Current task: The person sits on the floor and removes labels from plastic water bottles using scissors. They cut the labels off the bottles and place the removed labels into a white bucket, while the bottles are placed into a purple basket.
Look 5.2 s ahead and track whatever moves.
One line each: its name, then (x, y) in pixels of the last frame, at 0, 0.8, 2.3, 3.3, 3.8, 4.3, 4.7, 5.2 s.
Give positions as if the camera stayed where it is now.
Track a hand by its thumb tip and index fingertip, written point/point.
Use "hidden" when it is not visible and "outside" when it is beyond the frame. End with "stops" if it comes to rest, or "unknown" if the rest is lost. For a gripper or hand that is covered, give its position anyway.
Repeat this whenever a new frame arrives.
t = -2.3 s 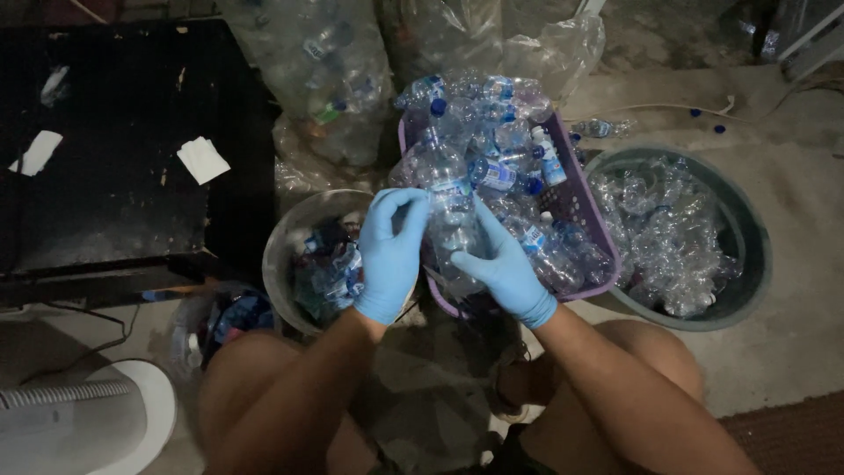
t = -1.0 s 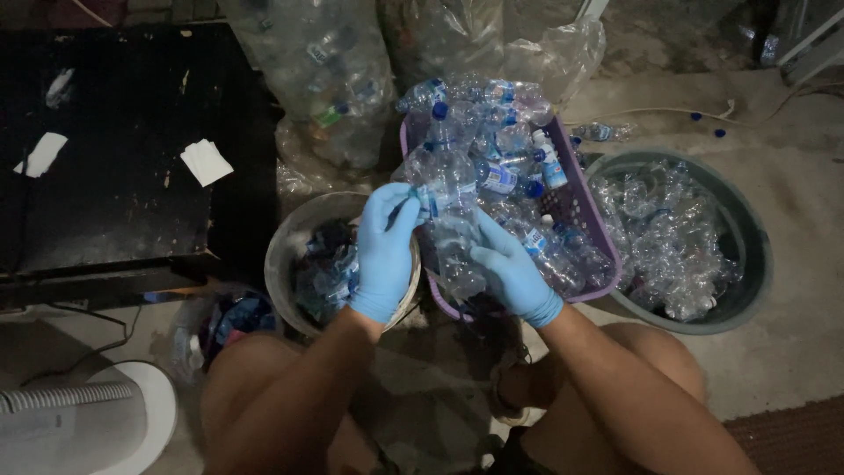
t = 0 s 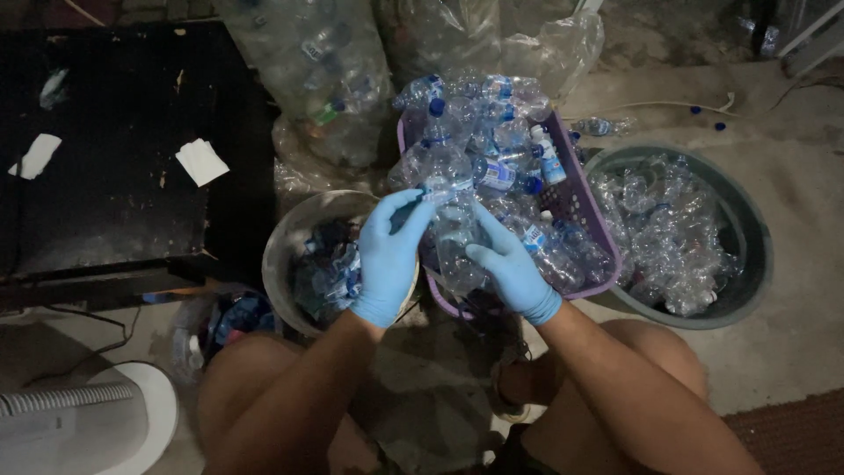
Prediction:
pale blue bottle label: (447, 193) (444, 196) (446, 197) (444, 201) (436, 202) (434, 205) (432, 207) (421, 200)
left hand: (437, 203)/(422, 193) (426, 203)/(417, 190) (427, 205)/(423, 196) (427, 207)/(425, 195) (420, 208)/(416, 190) (427, 208)/(426, 194) (430, 209)/(431, 199) (415, 204)/(419, 190)
right hand: (462, 251)/(465, 198) (462, 253)/(455, 196) (476, 255)/(460, 197) (477, 261)/(459, 198) (476, 262)/(459, 200) (479, 264)/(453, 205) (485, 262)/(454, 208) (480, 238)/(470, 199)

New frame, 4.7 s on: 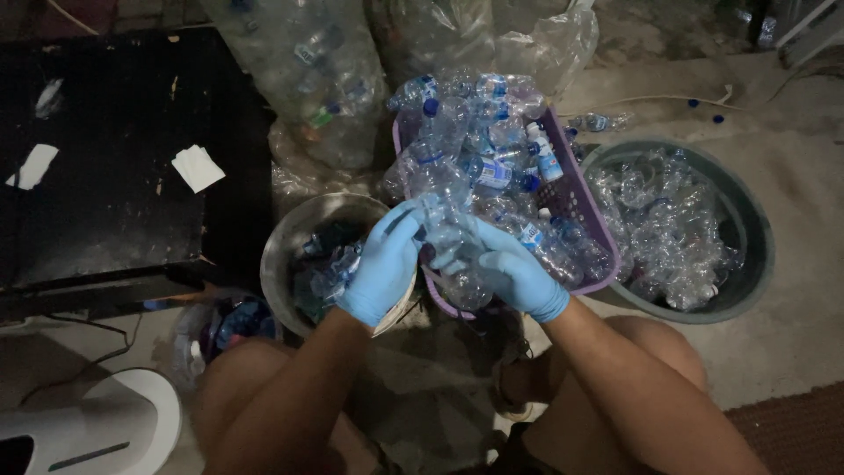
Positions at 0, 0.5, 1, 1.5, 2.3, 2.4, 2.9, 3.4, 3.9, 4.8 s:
large clear plastic bottle: (447, 231) (441, 224) (450, 212) (452, 242) (448, 245) (443, 244) (405, 249) (433, 296) (419, 269) (403, 273)
pale blue bottle label: (426, 208) (415, 201) (421, 209) (428, 210) (339, 250) (335, 258) hidden hidden hidden hidden
left hand: (423, 211)/(424, 200) (409, 206)/(413, 192) (425, 218)/(418, 207) (432, 218)/(428, 205) (333, 235)/(332, 240) (332, 242)/(328, 249) (346, 212)/(342, 195) (396, 244)/(444, 196) (417, 208)/(420, 200) (352, 242)/(411, 204)
right hand: (479, 263)/(447, 209) (474, 239)/(463, 200) (441, 259)/(476, 193) (442, 272)/(457, 208) (433, 247)/(445, 207) (430, 248)/(443, 208) (388, 278)/(386, 249) (479, 291)/(395, 328) (420, 270)/(401, 289) (407, 263)/(399, 313)

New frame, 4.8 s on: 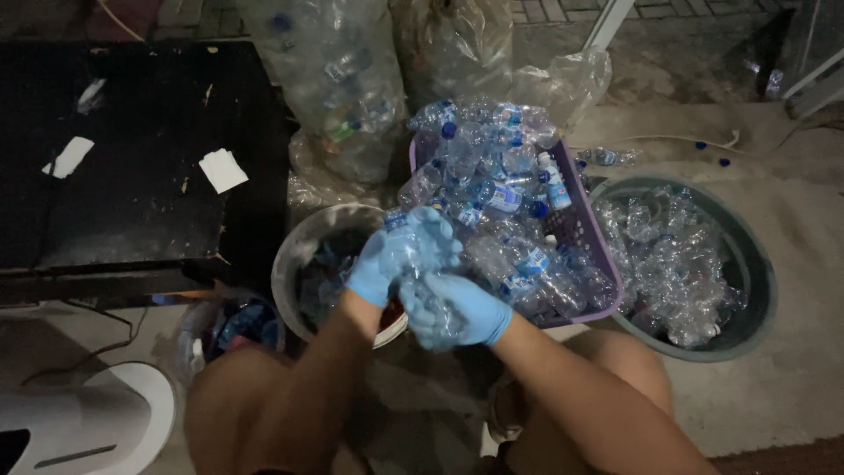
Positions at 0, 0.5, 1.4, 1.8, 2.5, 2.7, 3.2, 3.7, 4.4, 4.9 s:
large clear plastic bottle: (422, 273) (411, 258) (420, 255) (408, 246) (407, 253) (417, 230) (600, 182) (765, 277) (711, 308) hidden
left hand: (377, 240)/(434, 210) (411, 219)/(409, 220) (410, 203)/(425, 188) (412, 210)/(408, 203) (397, 224)/(393, 224) (403, 191)/(400, 188) (439, 240)/(428, 232) (459, 271)/(435, 235) (445, 275)/(429, 254) (443, 263)/(412, 228)
right hand: (428, 264)/(416, 311) (400, 265)/(403, 271) (427, 237)/(427, 285) (396, 264)/(403, 261) (406, 282)/(410, 276) (423, 274)/(435, 256) (607, 212)/(605, 203) (790, 271)/(779, 269) (734, 304)/(745, 306) (629, 251)/(636, 240)

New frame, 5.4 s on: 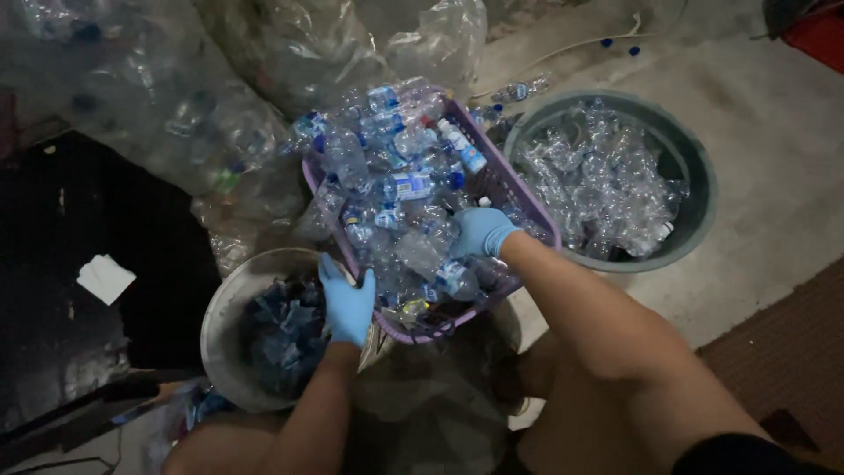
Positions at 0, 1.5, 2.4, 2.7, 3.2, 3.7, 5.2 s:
small clear Aqua bottle: (464, 241) (275, 318) (285, 311) (280, 310) (285, 310) (297, 290) (294, 300)
black-handled scissors: (433, 326) (396, 301) (400, 291) (403, 310) (359, 302) (341, 342) (359, 344)
blue Aqua label: hidden (264, 289) (266, 270) (261, 264) (279, 270) (287, 263) (287, 280)
left hand: (370, 272)/(327, 255) (257, 315)/(257, 296) (258, 309)/(246, 278) (253, 312)/(240, 279) (256, 306)/(253, 266) (287, 288)/(304, 270) (289, 291)/(288, 276)
right hand: (452, 255)/(460, 233) (424, 305)/(430, 297) (434, 283)/(433, 279) (424, 290)/(418, 280) (365, 332)/(356, 292) (351, 359)/(335, 357) (352, 360)/(349, 355)

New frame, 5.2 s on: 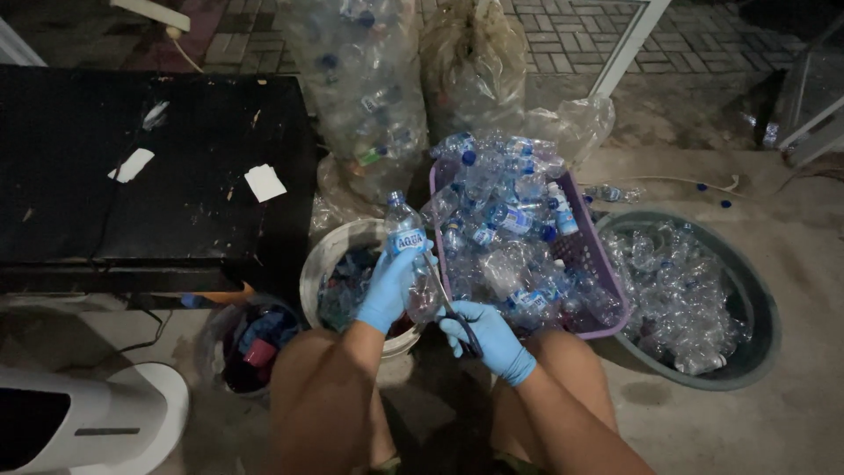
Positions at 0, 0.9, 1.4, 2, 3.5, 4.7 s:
small clear Aqua bottle: (411, 257) (389, 270) (391, 273) (393, 275) (455, 272) (451, 275)
black-handled scissors: (451, 313) (471, 317) (472, 319) (471, 320) hidden hidden
blue Aqua label: (407, 241) (386, 253) (387, 257) (391, 258) (452, 265) (451, 259)
left hand: (413, 248)/(412, 238) (402, 258)/(385, 252) (414, 257)/(389, 252) (404, 260)/(391, 254) (457, 279)/(441, 272) (439, 266)/(433, 261)
right hand: (442, 322)/(438, 319) (486, 328)/(485, 324) (489, 329)/(489, 322) (488, 330)/(488, 323) (438, 312)/(471, 260) (448, 304)/(465, 267)

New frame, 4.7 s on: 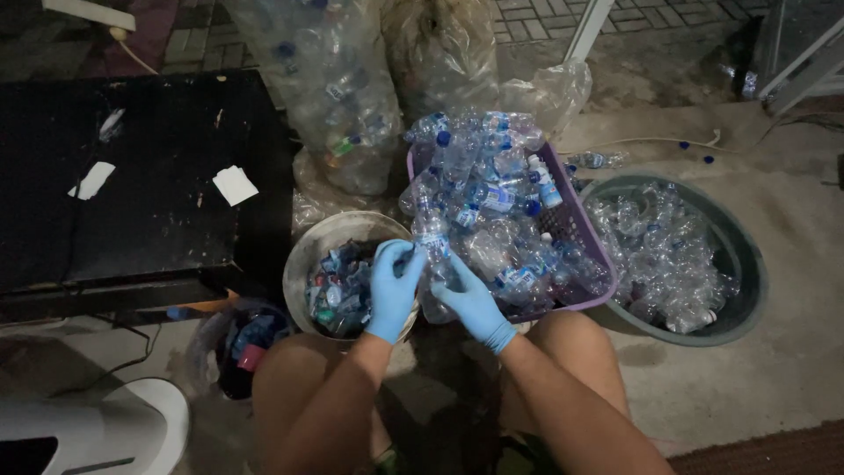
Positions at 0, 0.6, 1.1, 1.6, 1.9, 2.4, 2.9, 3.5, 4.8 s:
small clear Aqua bottle: (433, 261) (434, 265) (437, 266) (440, 264) (443, 268) (439, 272) (432, 277) (417, 288) (421, 278)
blue Aqua label: (431, 245) (430, 244) (424, 255) (431, 252) (427, 256) (408, 255) (356, 272) hidden hidden
left hand: (420, 253)/(413, 249) (420, 253)/(410, 246) (408, 248)/(406, 246) (417, 255)/(409, 241) (426, 264)/(422, 241) (416, 259)/(408, 241) (365, 270)/(352, 254) (366, 230)/(367, 225) (442, 259)/(425, 253)
right hand: (432, 292)/(448, 252) (437, 291)/(446, 252) (429, 301)/(452, 253) (436, 294)/(455, 248) (437, 301)/(449, 250) (432, 309)/(447, 255) (426, 306)/(437, 278) (433, 299)/(411, 285) (408, 310)/(416, 300)

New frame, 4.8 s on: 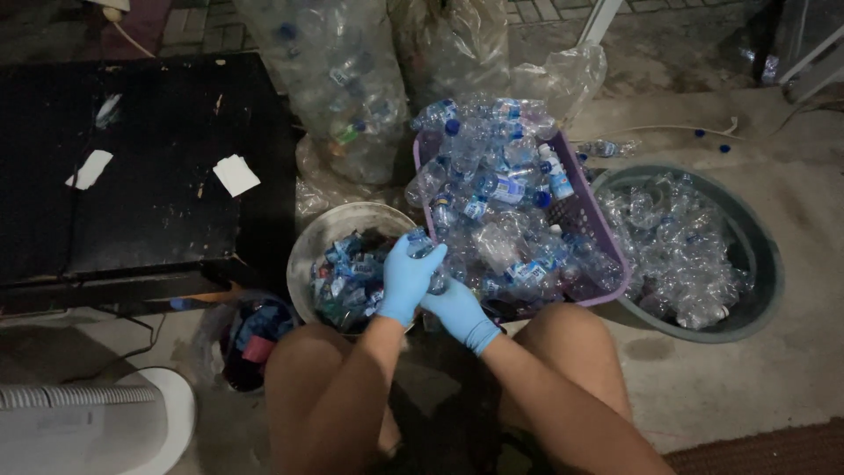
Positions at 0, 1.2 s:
left hand: (450, 248)/(432, 242) (431, 247)/(422, 248)

